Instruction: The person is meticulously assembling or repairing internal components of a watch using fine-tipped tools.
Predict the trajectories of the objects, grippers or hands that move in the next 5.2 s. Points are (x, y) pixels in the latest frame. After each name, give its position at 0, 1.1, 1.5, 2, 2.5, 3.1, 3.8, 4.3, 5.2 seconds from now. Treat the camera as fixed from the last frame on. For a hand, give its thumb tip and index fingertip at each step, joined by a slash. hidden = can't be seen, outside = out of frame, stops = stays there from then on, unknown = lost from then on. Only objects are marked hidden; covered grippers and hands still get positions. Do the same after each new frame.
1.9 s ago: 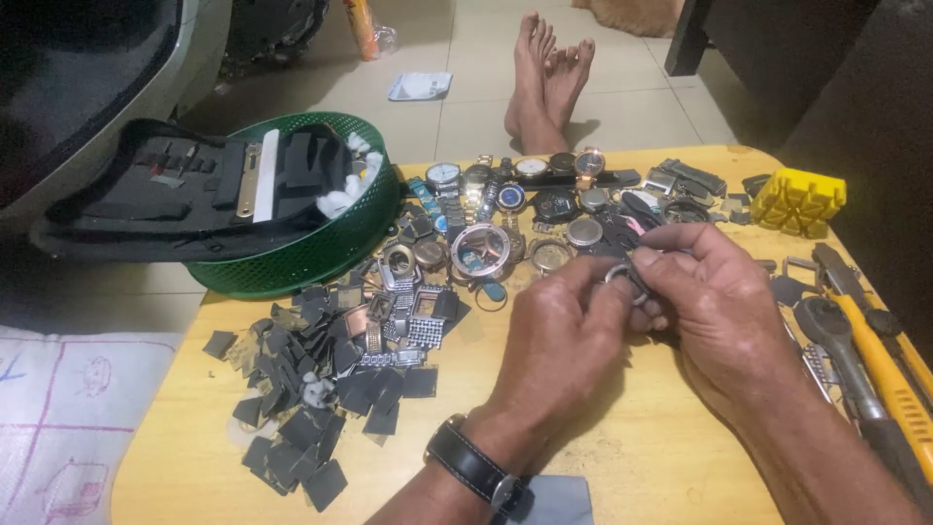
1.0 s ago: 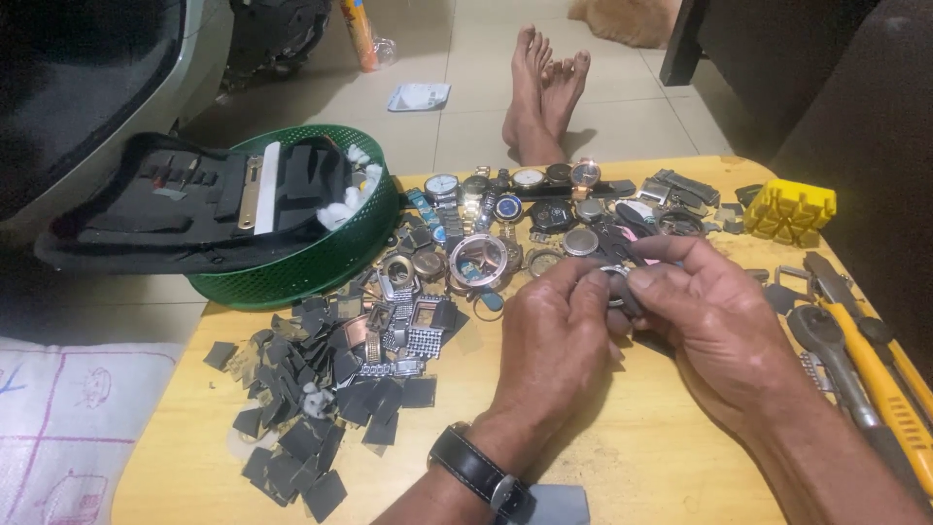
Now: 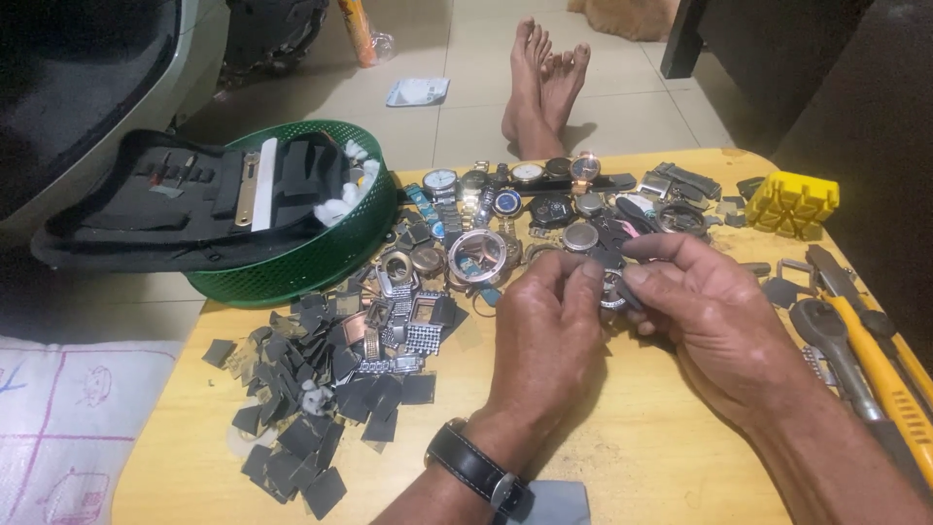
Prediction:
silver watch case: (611, 290) (621, 289) (622, 282) (619, 282) (619, 283) (611, 289) (619, 289) (630, 296) (623, 296)
left hand: (598, 273)/(609, 280) (613, 289)/(607, 237) (608, 295)/(617, 280) (617, 288)/(605, 261) (603, 292)/(619, 282) (594, 287)/(596, 247) (614, 295)/(612, 249) (612, 292)/(624, 302) (607, 298)/(619, 295)
right hand: (640, 280)/(628, 247) (641, 266)/(628, 264) (649, 266)/(645, 248) (649, 260)/(640, 269) (638, 257)/(633, 273) (636, 270)/(630, 260) (636, 266)/(628, 268) (646, 261)/(645, 244) (641, 267)/(641, 246)

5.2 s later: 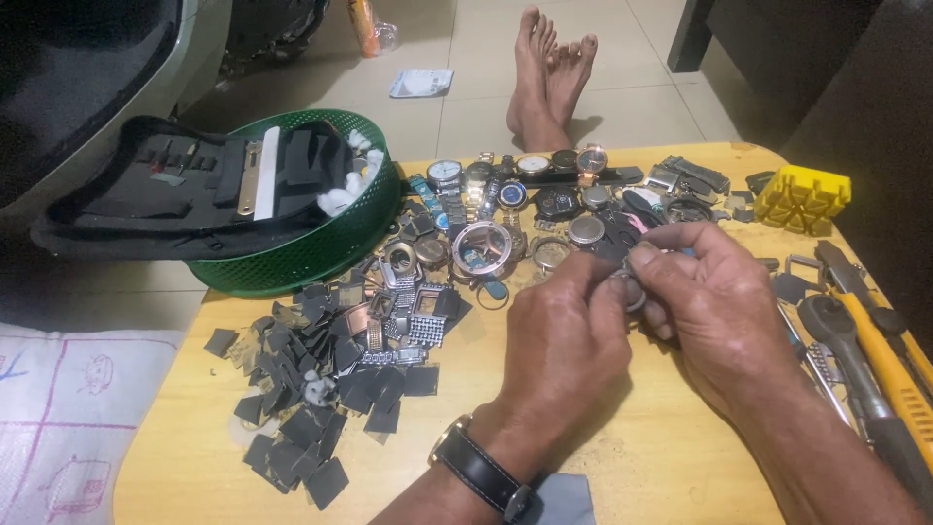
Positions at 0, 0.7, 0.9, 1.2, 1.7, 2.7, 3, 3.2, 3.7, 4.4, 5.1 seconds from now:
silver watch case: (627, 289) (616, 279) (617, 281) (615, 279) (609, 278) (613, 278) (612, 278) (624, 284) (631, 294) (617, 284) (607, 275)
left hand: (611, 290)/(623, 288) (600, 283)/(608, 286) (605, 286)/(607, 289) (601, 284)/(608, 291) (594, 279)/(599, 273) (604, 271)/(603, 274) (603, 276)/(608, 273) (608, 285)/(615, 288) (621, 290)/(629, 296) (603, 281)/(617, 265) (596, 272)/(592, 241)
right hand: (645, 259)/(645, 238) (640, 264)/(640, 230) (643, 260)/(643, 234) (643, 266)/(646, 230) (639, 273)/(639, 232) (638, 273)/(642, 235) (639, 271)/(641, 233) (643, 258)/(649, 236) (643, 259)/(648, 236) (639, 267)/(638, 245) (632, 275)/(635, 239)

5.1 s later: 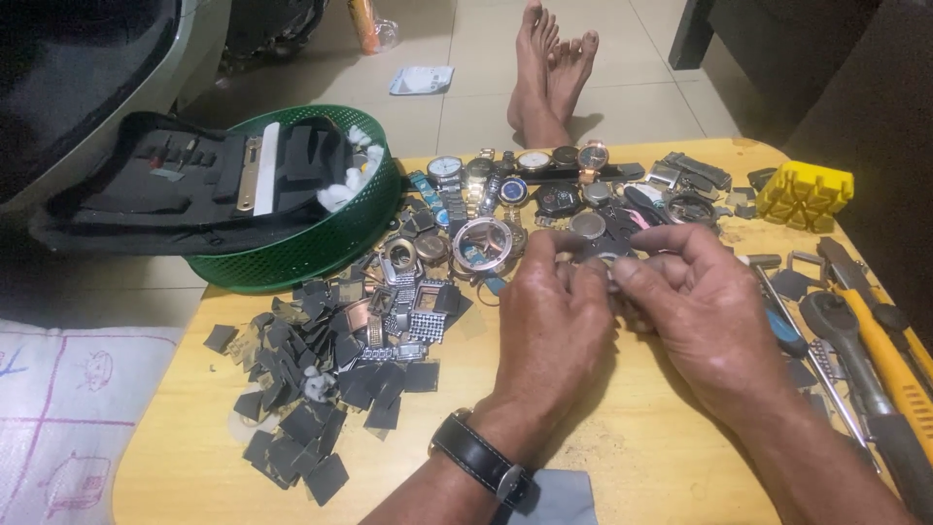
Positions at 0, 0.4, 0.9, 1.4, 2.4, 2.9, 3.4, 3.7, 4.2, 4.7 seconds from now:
silver watch case: (606, 271) (612, 277) (625, 283) (613, 278) (612, 278) (608, 277) (617, 284) (609, 282) (610, 279) (611, 275)
left hand: (595, 268)/(592, 237) (598, 273)/(603, 272) (606, 280)/(615, 282) (598, 275)/(605, 267) (598, 271)/(608, 274) (594, 267)/(602, 265) (603, 271)/(620, 283) (595, 264)/(610, 268) (600, 265)/(611, 266) (603, 274)/(621, 262)
right hand: (631, 272)/(634, 236) (633, 266)/(634, 238) (646, 256)/(651, 233) (640, 264)/(639, 235) (639, 254)/(642, 237) (630, 270)/(626, 250) (637, 258)/(637, 241) (629, 275)/(626, 255) (633, 276)/(631, 237) (637, 262)/(643, 237)

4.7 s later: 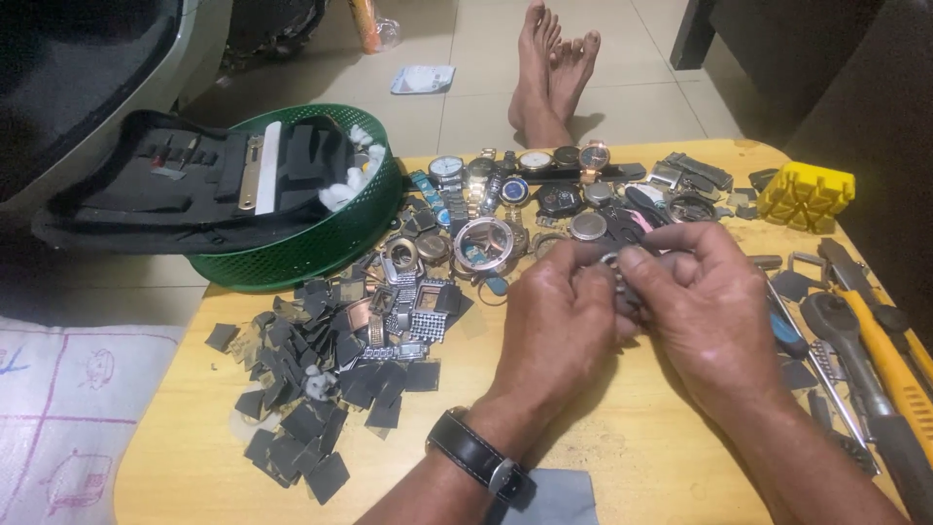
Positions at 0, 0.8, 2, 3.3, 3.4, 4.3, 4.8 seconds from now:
silver watch case: (612, 274) (613, 276) (613, 278) (619, 281) (628, 285) (616, 278) (625, 282)
small dark sandpaper piece: (627, 298) hidden hidden (630, 281) (636, 274) (632, 283) (640, 285)

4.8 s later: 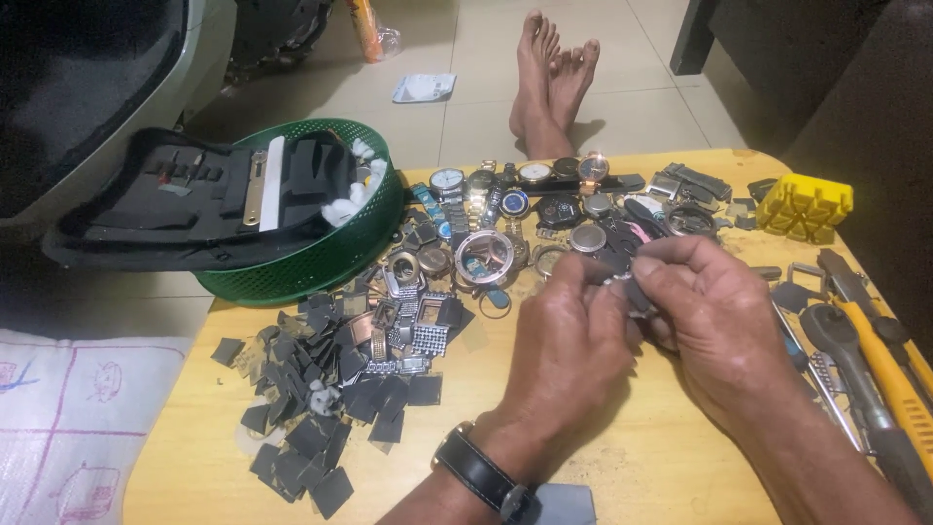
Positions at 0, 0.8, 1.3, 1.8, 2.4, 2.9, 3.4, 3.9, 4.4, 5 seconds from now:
silver watch case: (624, 292) (618, 292) (626, 296) (625, 284) (616, 286) (629, 291) (617, 282) (616, 282) (612, 275) (618, 280)
left hand: (618, 290)/(625, 279) (609, 275)/(611, 278) (625, 286)/(622, 283) (612, 281)/(623, 279) (603, 283)/(610, 271) (617, 302)/(605, 255) (610, 297)/(607, 256) (619, 294)/(616, 266) (614, 286)/(608, 249) (622, 297)/(614, 258)

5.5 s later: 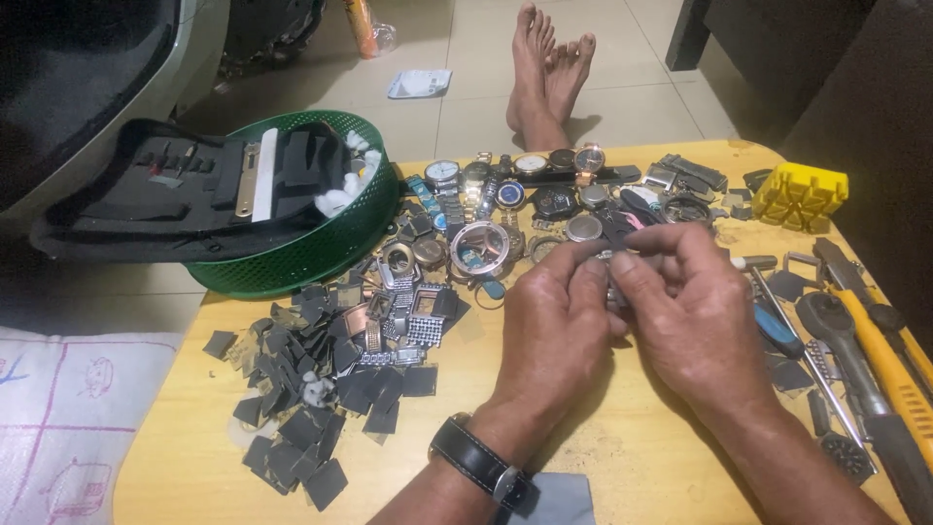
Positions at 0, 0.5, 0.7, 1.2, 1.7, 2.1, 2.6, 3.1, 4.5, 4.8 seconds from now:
silver watch case: (611, 274) (618, 276) (611, 276) (585, 257) (586, 259) (590, 259) (610, 274) (600, 270) (612, 280) (613, 280)
small dark sandpaper piece: (620, 289) (630, 285) (621, 291) (640, 276) hidden hidden hidden hidden hidden hidden
left hand: (604, 275)/(613, 242) (610, 271)/(627, 255) (601, 274)/(617, 253) (574, 257)/(582, 235) (578, 257)/(584, 238) (583, 259)/(585, 235) (599, 269)/(612, 255) (589, 266)/(591, 242) (598, 275)/(616, 261) (600, 273)/(616, 261)
right hand: (624, 267)/(629, 244) (639, 257)/(648, 236) (629, 267)/(639, 241) (653, 261)/(664, 244) (620, 271)/(632, 235) (640, 251)/(643, 252) (633, 271)/(629, 254) (626, 279)/(620, 265) (627, 268)/(628, 256) (631, 268)/(636, 256)

